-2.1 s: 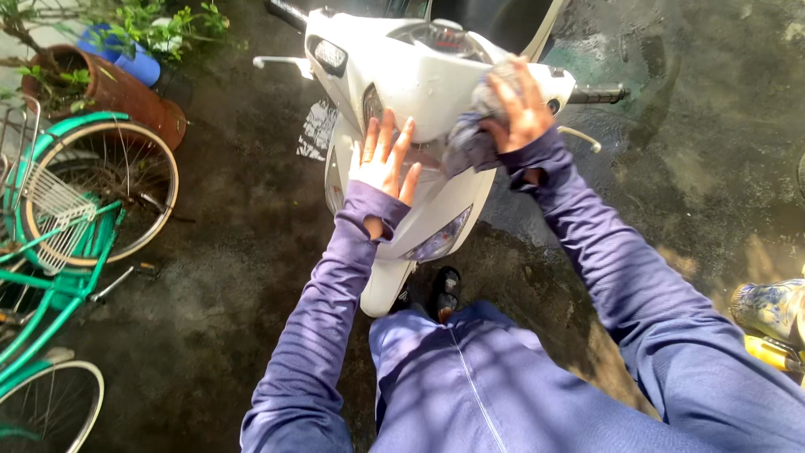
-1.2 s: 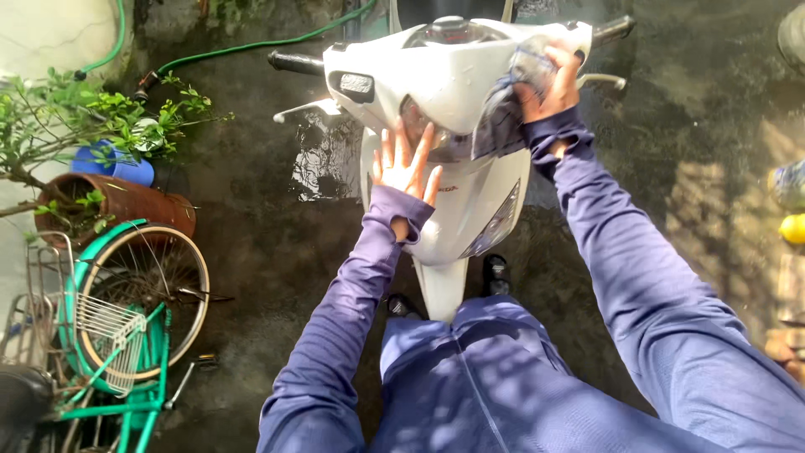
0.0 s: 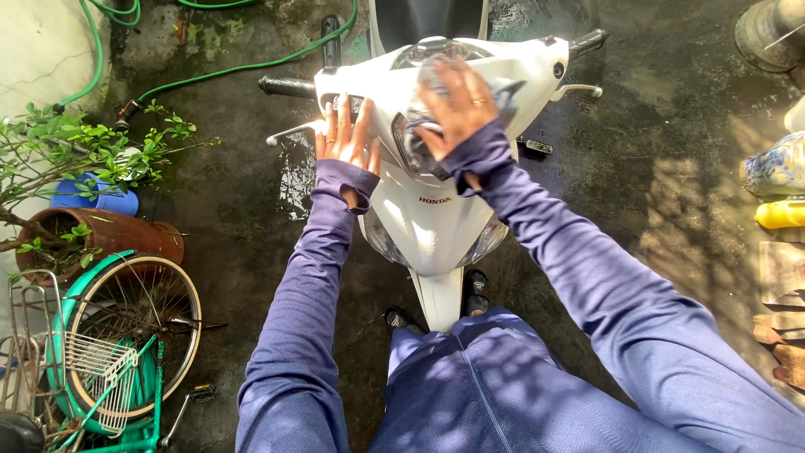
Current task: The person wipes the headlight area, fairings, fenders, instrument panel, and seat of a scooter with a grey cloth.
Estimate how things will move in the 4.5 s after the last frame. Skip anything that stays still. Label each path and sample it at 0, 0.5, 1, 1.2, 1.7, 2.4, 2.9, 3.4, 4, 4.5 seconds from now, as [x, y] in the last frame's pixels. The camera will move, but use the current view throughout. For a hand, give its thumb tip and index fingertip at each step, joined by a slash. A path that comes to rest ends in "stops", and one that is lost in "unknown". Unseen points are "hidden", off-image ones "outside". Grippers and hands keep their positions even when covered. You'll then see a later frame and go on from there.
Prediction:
grey checked cloth: [453, 111] [476, 115] [437, 115] [469, 119] [428, 112] [423, 104] [455, 114] [484, 111] [463, 104] [487, 102]
left hand: [375, 142]/[367, 99] [378, 144]/[369, 100] [385, 151]/[378, 105] [384, 151]/[379, 104] [386, 153]/[377, 103] [377, 164]/[375, 106] stops
right hand: [413, 127]/[420, 82] [470, 114]/[482, 78] [415, 134]/[409, 96] [461, 130]/[467, 92] [400, 131]/[393, 93] [391, 132]/[381, 95] [444, 119]/[451, 81] [487, 111]/[490, 68] [454, 114]/[451, 75] [483, 88]/[480, 60]

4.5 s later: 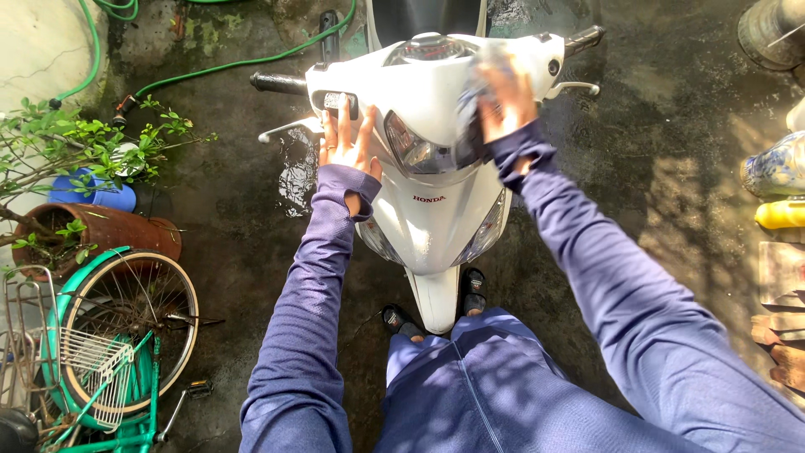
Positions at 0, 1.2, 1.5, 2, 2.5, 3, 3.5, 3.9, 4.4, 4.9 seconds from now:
grey checked cloth: [483, 103] [403, 122] [390, 118] [380, 111] [346, 113] [337, 118] [352, 120] [366, 125] [351, 123] [365, 133]
left hand: [369, 167]/[373, 106] [386, 205]/[367, 158] [384, 195]/[368, 147] [387, 196]/[376, 159] [390, 194]/[378, 165] [390, 194]/[379, 171] [393, 198]/[384, 173] [389, 197]/[381, 177] [376, 197]/[372, 174] [338, 181]/[335, 145]
right hand: [478, 89]/[476, 61] [384, 141]/[363, 116] [369, 141]/[348, 114] [356, 129]/[340, 110] [325, 119]/[311, 104] [322, 114]/[304, 101] [334, 119]/[320, 108] [352, 128]/[338, 117] [328, 123]/[309, 111] [335, 146]/[334, 142]

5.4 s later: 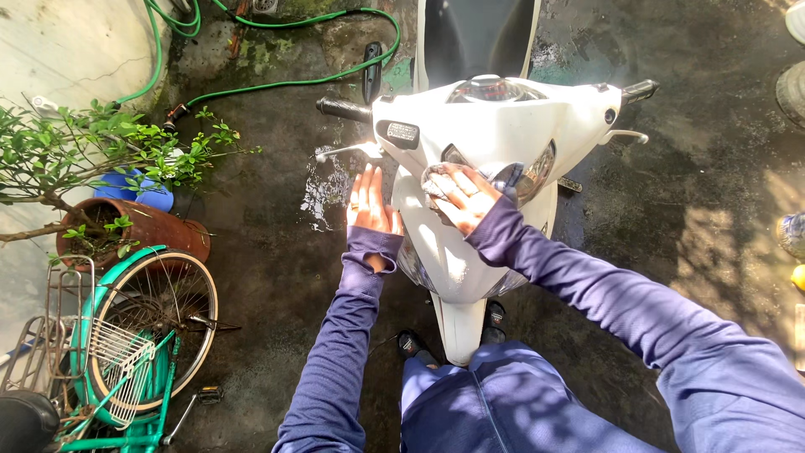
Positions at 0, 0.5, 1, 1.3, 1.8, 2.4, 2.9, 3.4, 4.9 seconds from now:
grey checked cloth: [463, 189] [460, 193] [450, 189] [482, 208] [464, 198] [478, 192] [515, 173] [498, 171] [479, 178]
left hand: [388, 210]/[378, 169] [390, 212]/[384, 167] [396, 210]/[393, 165] [402, 211]/[398, 166] [413, 210]/[412, 167] [430, 213]/[433, 172] [428, 212]/[434, 170] [429, 212]/[433, 170] [398, 226]/[391, 179]
right hand: [443, 204]/[434, 197] [434, 200]/[427, 195] [422, 195]/[415, 187] [475, 221]/[464, 215] [444, 214]/[433, 204] [456, 193]/[445, 180] [520, 172]/[517, 147] [498, 171]/[492, 144] [473, 181]/[465, 156]

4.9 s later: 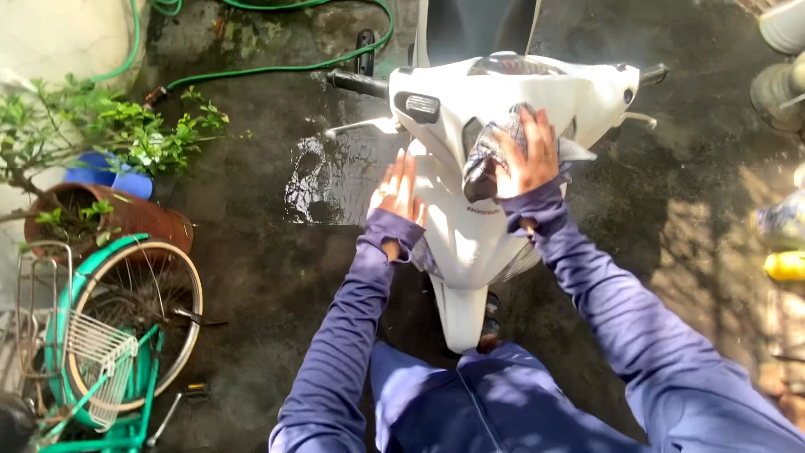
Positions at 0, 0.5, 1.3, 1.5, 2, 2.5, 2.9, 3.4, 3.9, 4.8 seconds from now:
grey checked cloth: [506, 154] [490, 148] [438, 136] [412, 103] [441, 130] [401, 87] [425, 115] [424, 117] [396, 85] [432, 93]
left hand: [417, 204]/[413, 154] [355, 174]/[356, 131] [361, 117]/[370, 76] [362, 108]/[372, 68] [361, 116]/[377, 83] [357, 116]/[376, 84] [356, 120]/[375, 83] [355, 120]/[375, 83] [354, 122]/[374, 83] [346, 107]/[366, 76]
right hand: [497, 157]/[494, 130] [479, 151]/[475, 124] [421, 133]/[428, 120] [387, 94]/[399, 91] [431, 135]/[432, 122] [379, 85]/[381, 74] [426, 113]/[428, 106] [425, 115]/[429, 107] [383, 71]/[383, 62] [438, 75]/[456, 76]

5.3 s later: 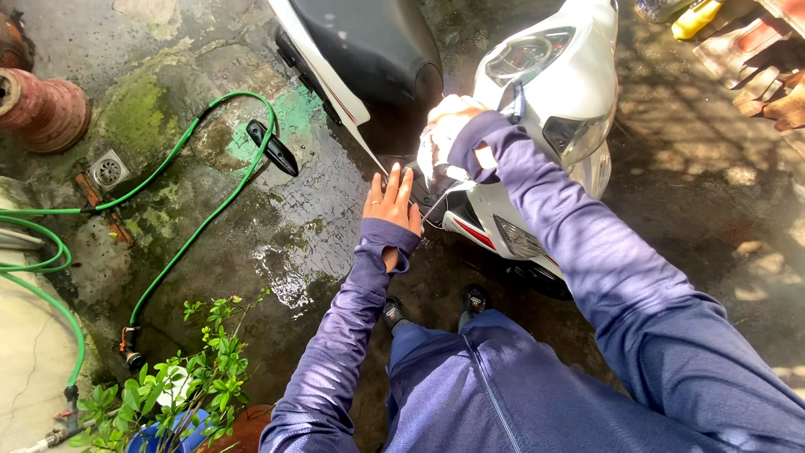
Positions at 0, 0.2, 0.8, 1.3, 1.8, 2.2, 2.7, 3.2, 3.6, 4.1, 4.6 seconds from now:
grey checked cloth: [448, 141] [457, 135] [434, 168] [436, 179] [439, 181] [421, 192] [421, 210] [425, 219] [443, 204] [439, 227] [582, 233]
left hand: [414, 208]/[409, 171] [416, 211]/[411, 171] [406, 211]/[390, 168] [380, 218]/[369, 172] [382, 214]/[372, 169] [387, 216]/[380, 172] [394, 215]/[395, 173] [394, 211]/[395, 173] [395, 212]/[396, 173] [394, 213]/[396, 174] [448, 216]/[457, 191]
right hand: [446, 126]/[448, 130] [470, 116]/[463, 111] [415, 186]/[419, 156] [405, 183]/[408, 189] [417, 190]/[414, 189] [401, 200]/[396, 196] [416, 206]/[411, 202] [419, 224]/[413, 217] [459, 206]/[460, 205] [457, 244]/[446, 227] [584, 250]/[588, 227]

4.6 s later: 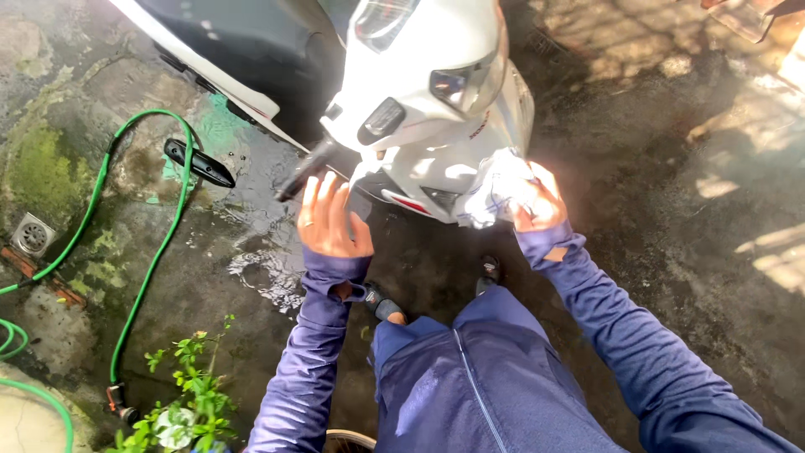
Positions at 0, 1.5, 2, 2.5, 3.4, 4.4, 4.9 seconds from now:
grey checked cloth: [498, 189] [500, 129] [510, 137] [512, 134] [513, 131] [516, 119] [521, 124]
left hand: [350, 213]/[349, 184] [485, 185]/[463, 157] [485, 186]/[464, 160] [491, 186]/[468, 161] [490, 192]/[471, 166] stops
right hand: [505, 205]/[502, 182] [486, 155]/[477, 145] [511, 151]/[499, 134] [518, 155]/[499, 135] [512, 145]/[501, 130] [490, 151]/[506, 100] [507, 144]/[509, 112]

